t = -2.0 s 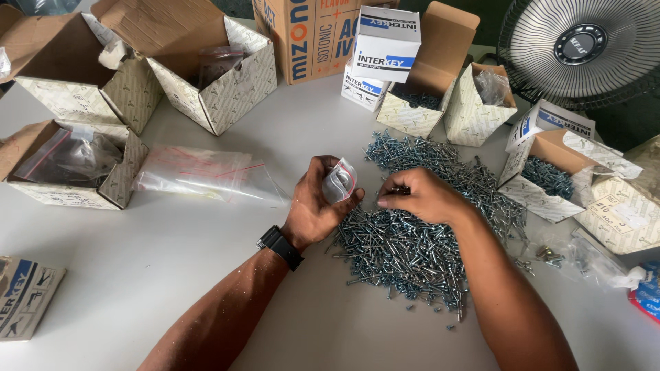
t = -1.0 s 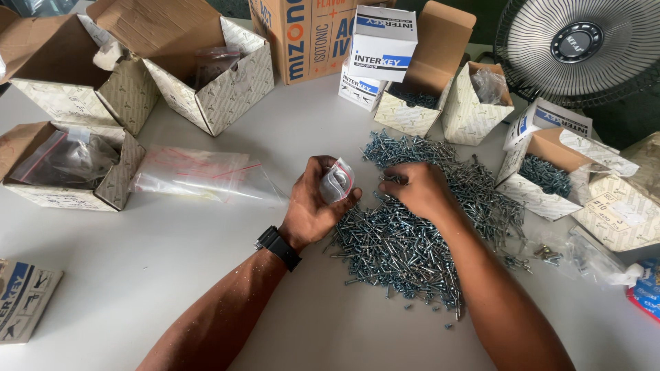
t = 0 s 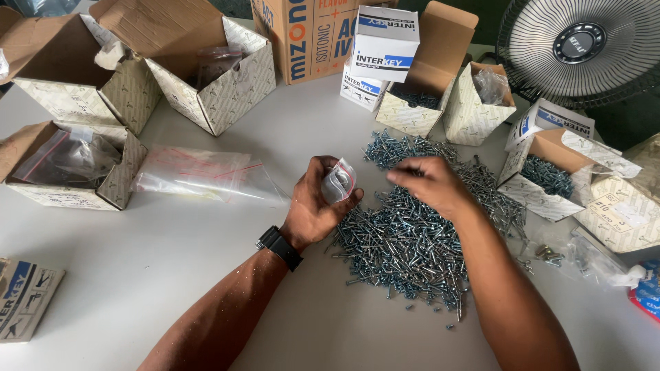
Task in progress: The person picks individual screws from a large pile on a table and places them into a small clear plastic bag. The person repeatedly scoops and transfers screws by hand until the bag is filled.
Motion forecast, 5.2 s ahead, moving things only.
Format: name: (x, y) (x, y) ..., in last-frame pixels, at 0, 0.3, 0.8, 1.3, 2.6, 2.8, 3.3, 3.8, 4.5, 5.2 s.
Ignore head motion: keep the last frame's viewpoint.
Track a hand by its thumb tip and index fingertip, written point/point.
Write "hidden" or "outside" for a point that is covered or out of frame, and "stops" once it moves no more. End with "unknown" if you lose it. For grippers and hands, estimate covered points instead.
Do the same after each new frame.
small clear zip bag: (339, 181) (339, 182) (340, 181) (342, 183) (357, 201) (357, 201) (326, 173) stops
small bunch of metal screws: (408, 172) (395, 189) (399, 180) (391, 177) (366, 194) (366, 196) hidden hidden hidden hidden
small bunch of metal screws: hidden hidden hidden hidden hidden hidden hidden hidden (372, 199) (389, 193)
left hand: (361, 194)/(340, 168) (361, 194)/(341, 168) (361, 193)/(340, 167) (364, 196)/(343, 167) (373, 217)/(358, 183) (372, 216)/(358, 180) (353, 179)/(335, 157) stops
right hand: (396, 179)/(394, 183) (386, 194)/(382, 192) (407, 164)/(394, 161) (404, 192)/(381, 159) (381, 200)/(368, 168) (381, 199)/(366, 168) (395, 190)/(385, 177) (390, 204)/(385, 202) (361, 204)/(364, 199) (375, 202)/(374, 196)

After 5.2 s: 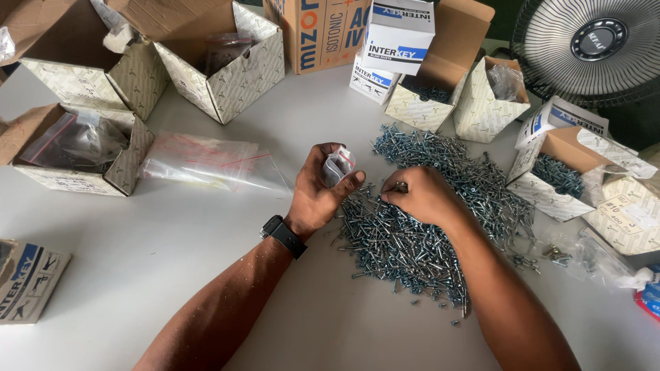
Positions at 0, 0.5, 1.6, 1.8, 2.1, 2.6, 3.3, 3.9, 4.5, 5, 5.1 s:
small bunch of metal screws: (397, 188) (392, 194) (394, 193) (394, 190) (398, 189) (390, 196) (386, 197) (383, 198) (379, 182) (378, 195) (380, 195)
right hand: (383, 196)/(381, 190) (382, 200)/(388, 199) (376, 204)/(381, 202) (382, 200)/(385, 195) (385, 194)/(389, 195) (376, 206)/(372, 204) (382, 173)/(385, 181) (372, 204)/(375, 203) (361, 185)/(357, 183) (370, 200)/(373, 200) (371, 200)/(375, 200)

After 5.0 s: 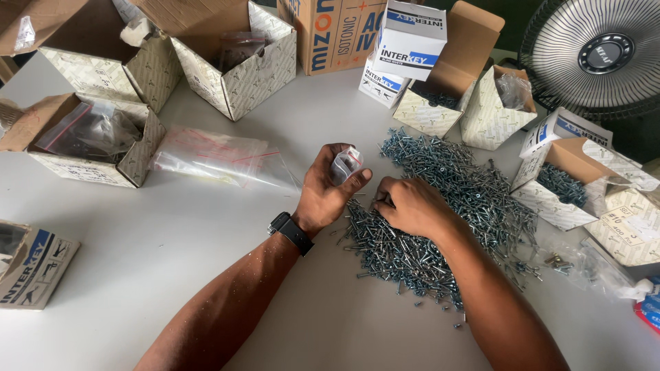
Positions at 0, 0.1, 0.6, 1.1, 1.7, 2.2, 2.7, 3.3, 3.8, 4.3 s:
small clear zip bag: (346, 165) (347, 165) (346, 165) (346, 165) (346, 165) (346, 165) (348, 166) (343, 164) (325, 156) (329, 156)
small bunch of metal screws: (385, 198) (386, 198) (404, 189) (391, 196) (392, 188) (413, 178) (395, 198) (393, 196) (370, 183) (377, 175)
left hand: (370, 172)/(355, 153) (370, 172)/(355, 153) (370, 171)/(355, 153) (371, 172)/(355, 153) (370, 172)/(354, 152) (371, 171)/(355, 153) (369, 172)/(354, 154) (365, 168)/(349, 150) (349, 156)/(329, 141) (352, 158)/(332, 141)
right hand: (377, 202)/(379, 202) (377, 202)/(381, 203) (396, 173)/(388, 186) (377, 199)/(382, 200) (367, 185)/(379, 193) (413, 165)/(405, 169) (380, 203)/(378, 204) (373, 201)/(379, 205) (352, 190)/(354, 187) (361, 184)/(360, 180)

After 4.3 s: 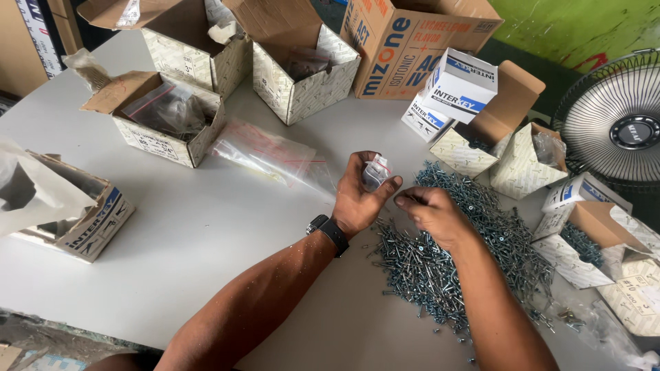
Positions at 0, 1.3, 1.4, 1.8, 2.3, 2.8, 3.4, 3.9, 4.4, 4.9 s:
small clear zip bag: (376, 173) (363, 170) (362, 168) (364, 169) (364, 167) (361, 167) (360, 167) (355, 165) (352, 164) (365, 167)
small bunch of metal screws: (412, 199) (401, 192) (391, 197) (393, 198) (387, 202) (390, 196) (389, 200) (390, 195) (379, 208) (393, 207)
left hand: (400, 178)/(380, 160) (386, 170)/(364, 157) (385, 171)/(363, 159) (388, 171)/(368, 159) (388, 170)/(367, 159) (385, 168)/(365, 159) (383, 167)/(362, 159) (378, 163)/(357, 157) (373, 161)/(352, 155) (387, 168)/(369, 158)
right hand: (397, 204)/(395, 201) (387, 198)/(384, 192) (378, 197)/(379, 196) (378, 205)/(380, 199) (376, 203)/(374, 201) (380, 203)/(377, 196) (369, 204)/(374, 198) (387, 199)/(384, 203) (364, 207)/(370, 206) (407, 187)/(406, 199)

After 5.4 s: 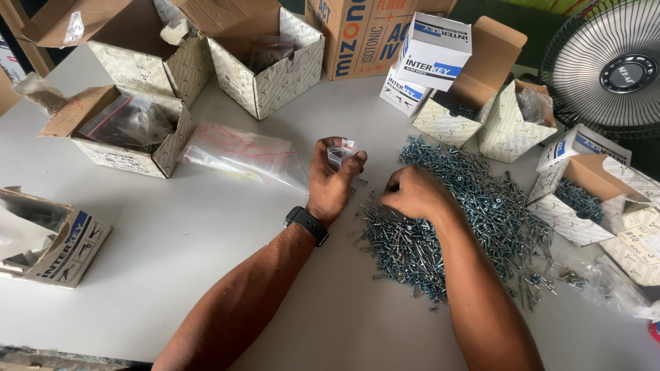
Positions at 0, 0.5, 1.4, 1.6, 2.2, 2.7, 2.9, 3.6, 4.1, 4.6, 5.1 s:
small bunch of metal screws: (392, 188) (391, 184) (382, 192) (379, 193) (380, 190) (390, 192) (384, 192) (394, 188) (361, 217) (377, 206) (373, 207)
right hand: (372, 198)/(382, 201) (371, 196)/(374, 191) (368, 199)/(368, 198) (368, 196)/(369, 198) (361, 201)/(364, 196) (382, 182)/(378, 182) (362, 204)/(363, 202) (389, 178)/(387, 179) (347, 232)/(344, 232) (359, 226)/(361, 224) (364, 212)/(370, 221)

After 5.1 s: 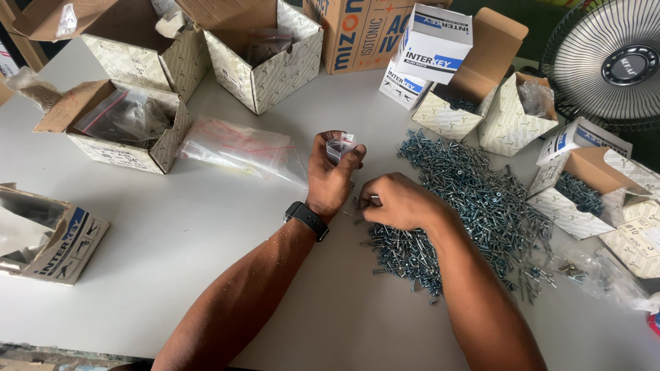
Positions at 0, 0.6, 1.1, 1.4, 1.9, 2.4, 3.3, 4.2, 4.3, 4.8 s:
small clear zip bag: (340, 147) (329, 146) (344, 149) (365, 159) (368, 163) stops
small bunch of metal screws: (372, 201) (368, 191) (414, 177) (423, 195) (422, 202) (413, 204) (427, 216) (423, 218) (420, 220) (435, 205)
left hand: (361, 146)/(347, 137) (349, 140)/(334, 135) (364, 148)/(348, 138) (389, 169)/(369, 143) (391, 174)/(376, 145) stops
right hand: (364, 206)/(369, 216) (345, 203)/(352, 200) (397, 163)/(397, 169) (405, 201)/(401, 198) (405, 206)/(409, 210) (398, 203)/(399, 202) (405, 228)/(409, 228) (411, 229)/(409, 225) (407, 224)/(406, 226) (430, 196)/(425, 198)

